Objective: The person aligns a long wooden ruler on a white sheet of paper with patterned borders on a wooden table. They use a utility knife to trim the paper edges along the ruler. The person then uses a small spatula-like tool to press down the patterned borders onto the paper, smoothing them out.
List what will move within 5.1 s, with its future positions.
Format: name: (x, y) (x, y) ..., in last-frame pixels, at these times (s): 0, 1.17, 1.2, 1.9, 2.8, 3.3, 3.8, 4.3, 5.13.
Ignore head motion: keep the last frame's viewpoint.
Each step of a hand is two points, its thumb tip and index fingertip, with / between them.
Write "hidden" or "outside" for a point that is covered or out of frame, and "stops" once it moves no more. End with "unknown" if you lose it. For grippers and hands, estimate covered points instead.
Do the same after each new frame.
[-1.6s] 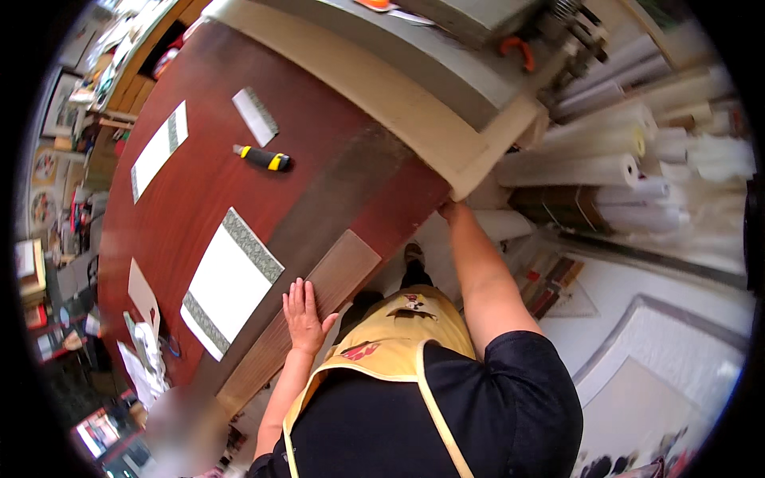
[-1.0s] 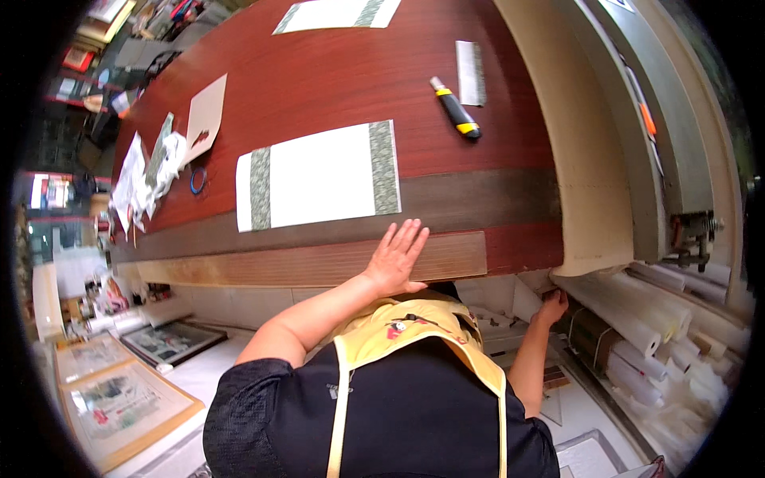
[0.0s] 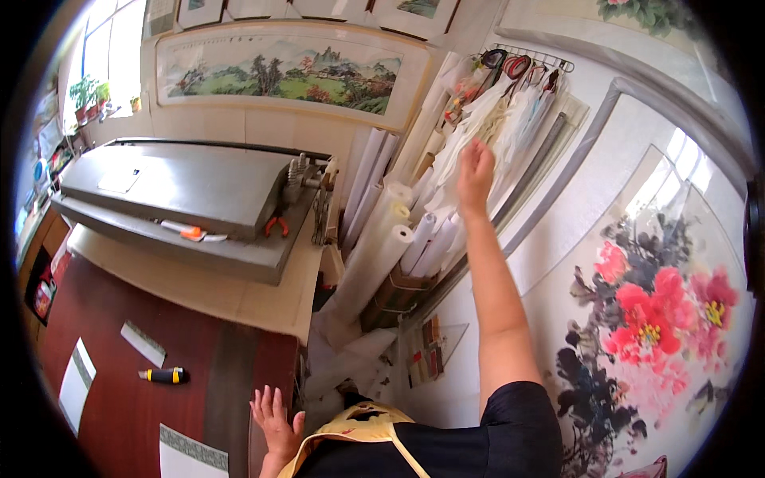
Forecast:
red roll of thin brown tape: (518, 67) (520, 64) (519, 64) (524, 64) (249, 457) outside hidden hidden hidden
left hand: (300, 415)/(275, 392) (313, 348)/(296, 327) (312, 349)/(295, 328) (308, 332)/(294, 335) (253, 437)/(255, 437) outside unknown
right hand: (464, 150)/(473, 141) (497, 63)/(513, 71) (497, 63)/(513, 70) (503, 64)/(515, 64) (304, 411)/(286, 416) outside (222, 416)/(229, 414) outside (272, 416)/(277, 414)

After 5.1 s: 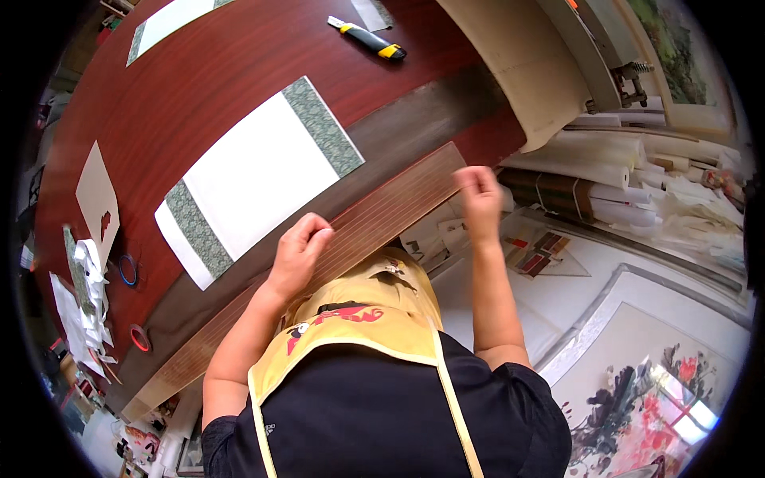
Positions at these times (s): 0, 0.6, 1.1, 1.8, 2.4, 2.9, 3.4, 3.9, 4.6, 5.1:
small spatula-like iron with yellow handle: hidden hidden (528, 188) (401, 160) (531, 208) (492, 174) (430, 171) (398, 173) stops
left hand: (329, 232)/(327, 237) (340, 209)/(341, 213) (348, 201)/(346, 205) (364, 223)/(361, 225) (361, 190)/(357, 194) (346, 178)/(343, 184) (346, 178)/(344, 184) (347, 178)/(344, 183) (313, 209)/(309, 211) (316, 209)/(311, 204)
right hand: (460, 177)/(460, 179) (492, 134)/(482, 130) (526, 186)/(523, 188) (385, 200)/(397, 194) (509, 213)/(515, 217) (483, 189)/(490, 191) (441, 181)/(443, 169) (412, 178)/(418, 175) stops

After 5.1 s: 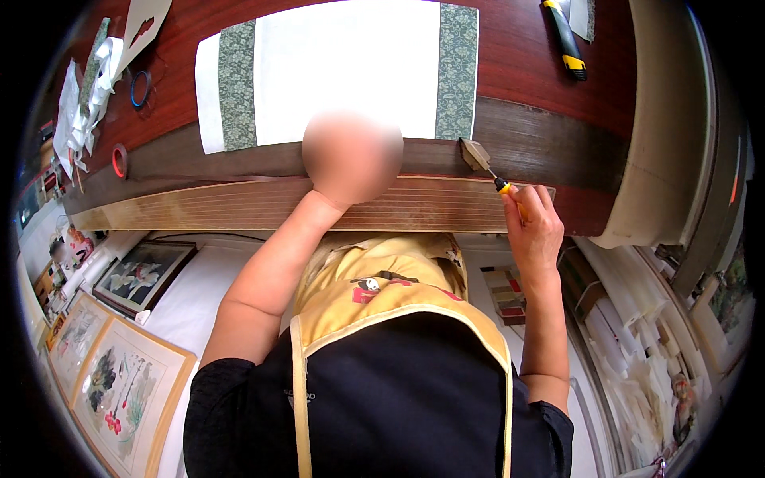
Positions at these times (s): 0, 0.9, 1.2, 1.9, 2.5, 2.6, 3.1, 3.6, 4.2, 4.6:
small spatula-like iron with yellow handle: (496, 179) (448, 166) (453, 170) (455, 171) (367, 160) (347, 157) (346, 155) (347, 156) (285, 159) (270, 163)
left hand: (383, 145)/(382, 137) (315, 150)/(314, 132) (290, 141)/(279, 139) (286, 136)/(275, 140) (298, 146)/(289, 148) (297, 145)/(288, 147) (242, 154)/(236, 158) (244, 153)/(237, 156) (243, 153)/(236, 156) (240, 154)/(226, 152)
right hand: (507, 196)/(515, 196) (464, 179)/(474, 180) (467, 180)/(478, 184) (469, 182)/(481, 187) (383, 167)/(396, 167) (363, 166)/(376, 165) (363, 165)/(368, 160) (364, 166)/(370, 160) (300, 166)/(309, 164) (282, 174)/(288, 174)

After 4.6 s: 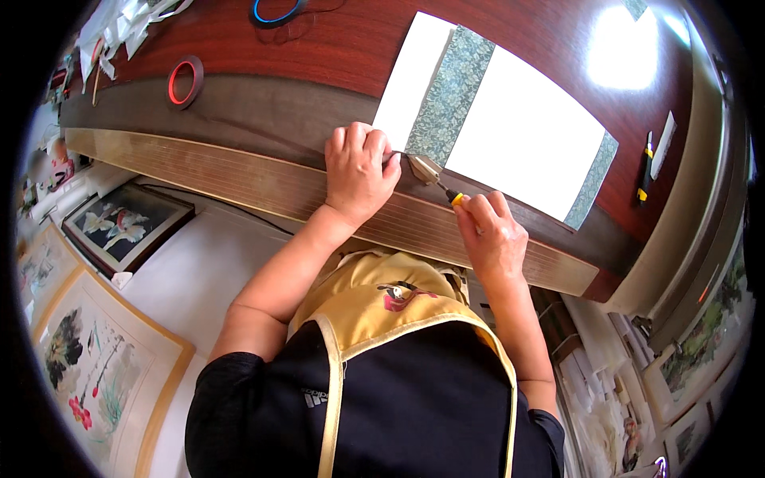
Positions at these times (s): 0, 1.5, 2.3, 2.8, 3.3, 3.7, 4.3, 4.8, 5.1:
small spatula-like iron with yellow handle: (447, 191) (563, 240) (591, 195) (591, 196) (589, 214) (577, 211) (578, 255) (572, 245) (566, 241)
left hand: (391, 157)/(384, 150) (420, 116)/(450, 85) (547, 212)/(559, 192) (556, 220)/(558, 219) (563, 222)/(565, 221) (542, 215)/(550, 216) (535, 221)/(551, 216) (535, 211)/(537, 208) (518, 201)/(522, 195)
right hand: (459, 207)/(470, 212) (560, 250)/(564, 258) (573, 208)/(577, 212) (574, 210)/(577, 214) (573, 223)/(585, 229) (568, 221)/(578, 226) (580, 267)/(585, 265) (577, 258)/(582, 259) (573, 254)/(577, 255)

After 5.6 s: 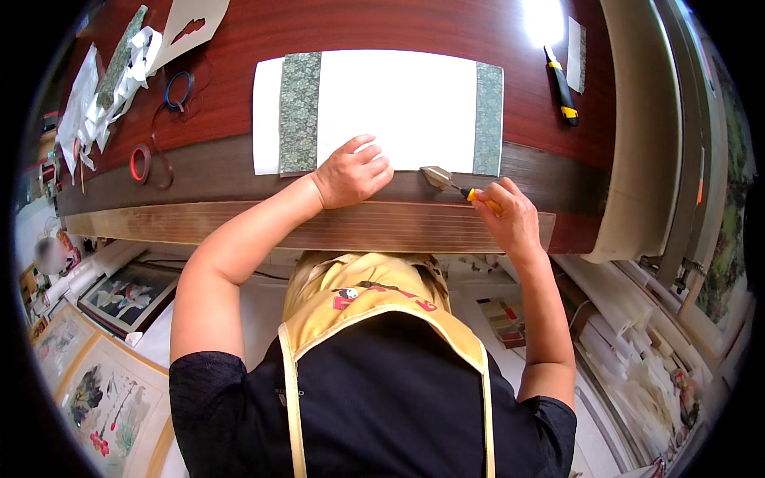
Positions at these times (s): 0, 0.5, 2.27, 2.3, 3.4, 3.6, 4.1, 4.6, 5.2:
white paper sheet with green patterned borders: (381, 111) (381, 111) (382, 109) (382, 109) (427, 65) (385, 136) (400, 116) stops
small spatula-like iron with yellow handle: (461, 190) (420, 187) (507, 199) (510, 199) (573, 216) (565, 222) (536, 208) (526, 212) (520, 195)
left hand: (378, 177)/(385, 168) (338, 178)/(346, 169) (296, 161)/(299, 164) (297, 159)/(299, 163) (487, 151)/(491, 147) (462, 173)/(469, 170) (468, 172)/(472, 170) (473, 166)/(470, 157) (475, 170)/(470, 156)
right hand: (478, 201)/(484, 199) (436, 196)/(443, 195) (514, 211)/(522, 215) (517, 212)/(524, 215) (575, 233)/(575, 233) (568, 237)/(569, 237) (542, 223)/(544, 223) (533, 226)/(540, 222) (531, 204)/(537, 207)

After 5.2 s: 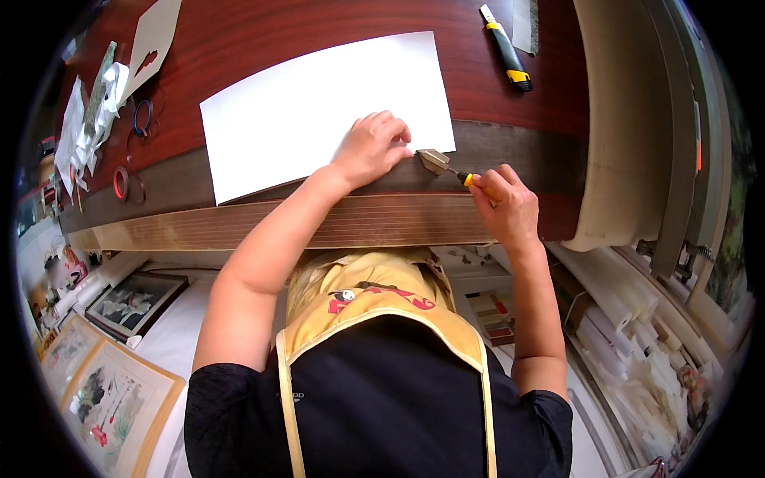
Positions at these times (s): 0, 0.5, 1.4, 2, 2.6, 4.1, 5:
white paper sheet with green patterned borders: (326, 112) (326, 112) (326, 112) (326, 112) (326, 112) (330, 109) (282, 71)
small spatula-like iron with yellow handle: (460, 176) (447, 183) (422, 158) (394, 163) (308, 185) (548, 179) (544, 191)
left hand: (409, 154)/(401, 140) (383, 157)/(376, 145) (366, 139)/(374, 138) (289, 153)/(302, 137) (273, 148)/(286, 127) (358, 159)/(365, 132) (212, 110)/(226, 89)
right hand: (475, 185)/(483, 188) (464, 190)/(473, 190) (443, 170)/(450, 167) (417, 169)/(423, 168) (338, 186)/(345, 180) (547, 189)/(556, 186) (432, 99)/(465, 65)

